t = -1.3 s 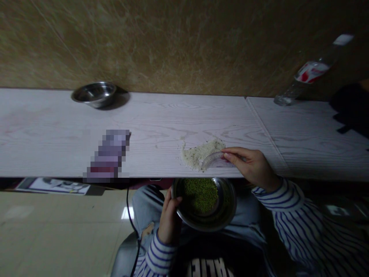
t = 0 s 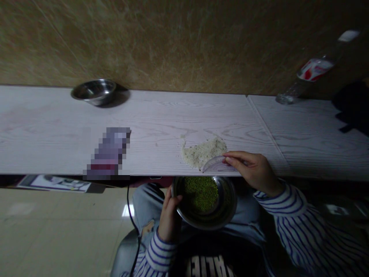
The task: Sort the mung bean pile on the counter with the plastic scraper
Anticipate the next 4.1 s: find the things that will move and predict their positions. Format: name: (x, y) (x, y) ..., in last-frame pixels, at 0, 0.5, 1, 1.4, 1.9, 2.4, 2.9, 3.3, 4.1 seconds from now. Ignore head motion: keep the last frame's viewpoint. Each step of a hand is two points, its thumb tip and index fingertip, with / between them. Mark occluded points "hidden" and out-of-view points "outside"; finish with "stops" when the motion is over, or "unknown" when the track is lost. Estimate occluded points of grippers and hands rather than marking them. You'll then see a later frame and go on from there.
clear plastic scraper: (216, 164) (209, 156) (215, 149) (212, 156) (216, 160) (219, 163) (217, 167) (215, 162) (224, 153)
right hand: (226, 159)/(220, 157) (218, 151)/(212, 149) (225, 144)/(220, 142) (222, 150)/(217, 148) (226, 155)/(221, 152) (232, 158)/(225, 155) (231, 162)/(223, 160) (228, 159)/(221, 156) (235, 149)/(229, 146)

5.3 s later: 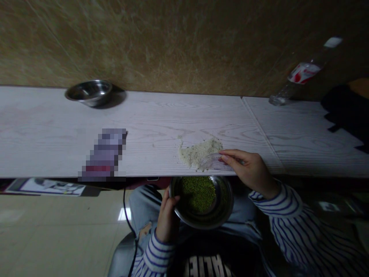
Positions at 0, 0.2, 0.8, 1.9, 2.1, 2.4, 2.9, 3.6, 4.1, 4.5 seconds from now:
clear plastic scraper: (211, 162) (209, 162) (220, 165) (218, 165) (215, 165) (217, 164) (212, 164) (210, 159) (210, 162) (209, 162)
right hand: (223, 156)/(216, 154) (220, 157)/(214, 155) (232, 159)/(226, 158) (230, 160)/(223, 158) (227, 159)/(221, 156) (227, 159)/(221, 157) (223, 158)/(217, 156) (220, 154)/(215, 152) (220, 157)/(214, 155) (219, 157)/(212, 156)

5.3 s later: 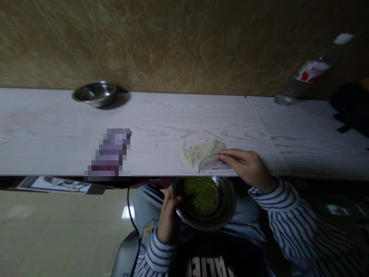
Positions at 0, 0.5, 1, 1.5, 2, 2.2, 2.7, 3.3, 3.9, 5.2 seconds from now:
clear plastic scraper: (210, 162) (210, 162) (209, 162) (212, 163) (212, 158) (210, 159) (216, 160) (221, 163) (212, 166) (227, 165)
steel bowl of mung beans: (204, 202) (204, 202) (204, 202) (203, 201) (203, 201) (204, 202) (204, 201) (205, 202) (205, 202) (196, 202)
left hand: (179, 194)/(179, 180) (179, 194)/(179, 180) (179, 194)/(180, 181) (179, 195)/(179, 180) (179, 195)/(179, 180) (179, 195)/(179, 180) (180, 194)/(180, 180) (180, 194)/(180, 180) (180, 195)/(181, 180) (173, 199)/(171, 183)
right hand: (221, 156)/(214, 154) (220, 156)/(213, 155) (218, 156)/(211, 155) (222, 157)/(215, 155) (222, 152)/(216, 150) (219, 153)/(212, 152) (226, 154)/(219, 152) (233, 159)/(227, 156) (225, 163)/(218, 158) (233, 168)/(232, 158)

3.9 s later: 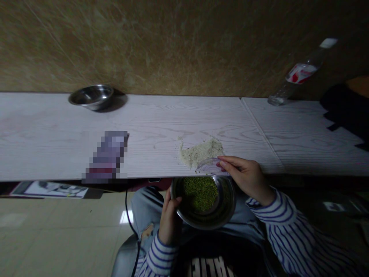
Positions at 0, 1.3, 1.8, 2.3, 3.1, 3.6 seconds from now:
clear plastic scraper: (209, 165) (223, 165) (177, 162) (188, 153) (209, 144) (204, 158)
steel bowl of mung beans: (204, 202) (195, 202) (189, 204) (193, 202) (199, 202) (201, 203)
pile of rice mixed with mung beans: (201, 153) (202, 153) (204, 150) stops
left hand: (179, 196)/(179, 181) (171, 200)/(169, 184) (168, 201)/(168, 186) (170, 198)/(169, 184) (176, 197)/(176, 183) (177, 198)/(177, 184)
right hand: (221, 162)/(215, 158) (229, 167)/(228, 157) (185, 168)/(176, 159) (195, 157)/(189, 150) (219, 146)/(215, 136) (213, 156)/(206, 153)

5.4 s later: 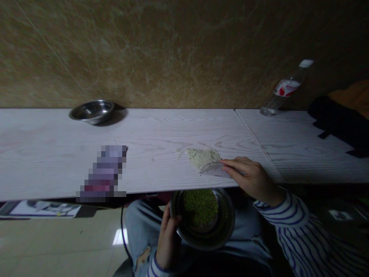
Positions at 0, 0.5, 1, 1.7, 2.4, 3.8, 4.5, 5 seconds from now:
clear plastic scraper: (213, 169) (212, 171) (212, 170) (232, 165) (226, 171) (211, 175) (230, 162) (233, 165)
right hand: (224, 166)/(216, 163) (223, 167)/(215, 164) (223, 168)/(214, 166) (239, 163)/(232, 158) (236, 169)/(229, 164) (223, 173)/(215, 168) (237, 159)/(231, 153) (238, 163)/(231, 157)

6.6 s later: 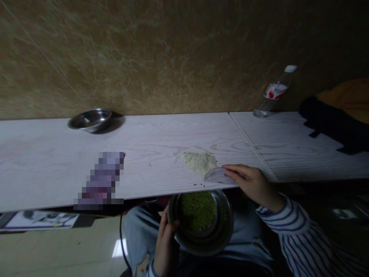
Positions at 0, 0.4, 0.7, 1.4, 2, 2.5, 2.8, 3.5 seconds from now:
clear plastic scraper: (217, 175) (214, 175) (206, 168) (202, 181) (203, 182) (236, 166) (233, 156) (213, 156)
right hand: (226, 171)/(220, 167) (222, 170)/(216, 167) (214, 164)/(208, 161) (213, 177)/(205, 173) (213, 180)/(206, 175) (238, 165)/(238, 155) (237, 156)/(235, 149) (215, 154)/(212, 147)

